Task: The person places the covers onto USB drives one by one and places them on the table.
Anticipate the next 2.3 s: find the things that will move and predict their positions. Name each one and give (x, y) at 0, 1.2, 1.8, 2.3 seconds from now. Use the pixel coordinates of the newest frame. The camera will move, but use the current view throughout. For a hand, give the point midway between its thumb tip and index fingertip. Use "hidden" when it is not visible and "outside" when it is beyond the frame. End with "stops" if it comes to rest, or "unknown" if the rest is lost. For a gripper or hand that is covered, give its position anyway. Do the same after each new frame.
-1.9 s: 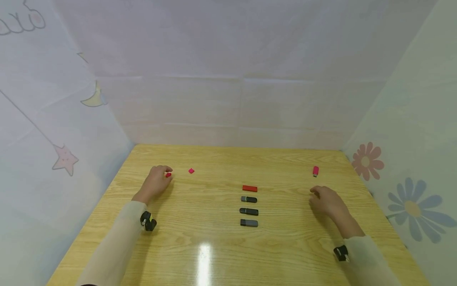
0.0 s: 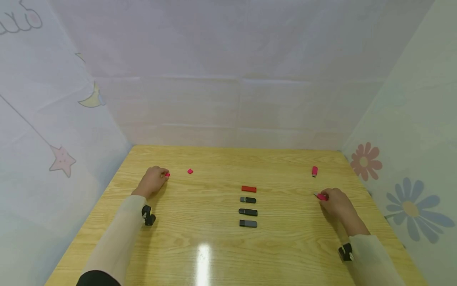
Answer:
pink USB cap: (167, 175) (168, 175) (177, 176) (184, 179)
pink USB drive: (322, 197) (318, 194) (312, 196) (305, 196)
left hand: (172, 176) (174, 176) (183, 180) (192, 182)
right hand: (328, 199) (322, 196) (314, 198) (307, 198)

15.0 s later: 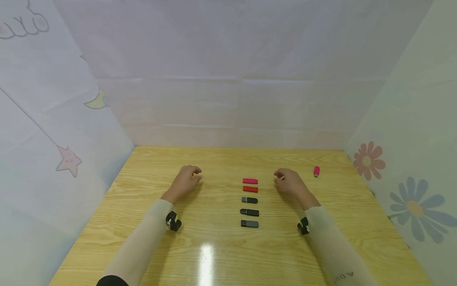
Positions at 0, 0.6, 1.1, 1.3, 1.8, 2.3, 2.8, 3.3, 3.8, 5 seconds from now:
left hand: (206, 175) (201, 174) stops
right hand: (280, 177) (295, 179) (302, 180) (305, 180) (313, 177) (318, 175) (321, 174) (324, 172) stops

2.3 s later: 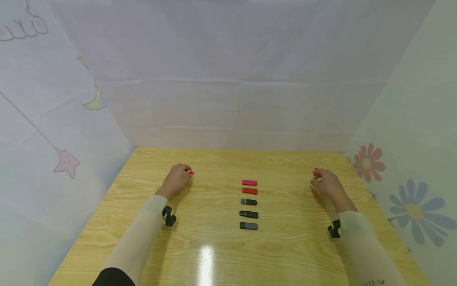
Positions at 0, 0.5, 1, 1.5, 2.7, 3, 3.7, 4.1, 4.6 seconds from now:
pink USB cap: (191, 173) (191, 172) (191, 173) (192, 173) (192, 172) (192, 172) (191, 172) (194, 174) (199, 181)
pink USB drive: (316, 172) (317, 172) (317, 172) (317, 171) (316, 169) (318, 168) (322, 170) (319, 173) (313, 182)
left hand: (196, 173) (196, 173) (195, 173) (195, 173) (197, 174) (197, 173) (197, 173) (200, 175) (205, 182)
right hand: (318, 177) (321, 176) (324, 174) (325, 170) (322, 171) (321, 170) (324, 171) (320, 175) (314, 182)

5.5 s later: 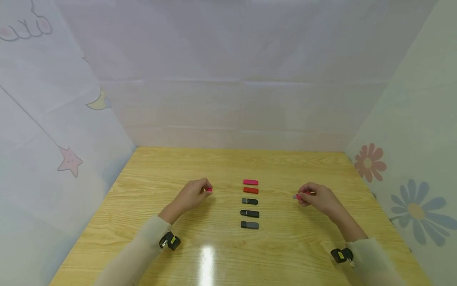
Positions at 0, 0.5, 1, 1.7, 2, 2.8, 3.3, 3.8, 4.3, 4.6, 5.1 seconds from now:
pink USB cap: (209, 190) (213, 194) (219, 203) (225, 210) (228, 214) (236, 223) (241, 227) (244, 232) (246, 234) (248, 237) (249, 238)
pink USB drive: (302, 195) (295, 203) (289, 213) (279, 221) (274, 225) (263, 231) (259, 233) (259, 234) (258, 235) stops
left hand: (216, 193) (220, 198) (225, 207) (231, 214) (234, 217) (244, 225) (248, 229) (251, 233) (253, 236) stops
right hand: (303, 195) (297, 203) (290, 213) (280, 222) (276, 224) (265, 232) (261, 233) (260, 234) (259, 236) (258, 237) (256, 239)

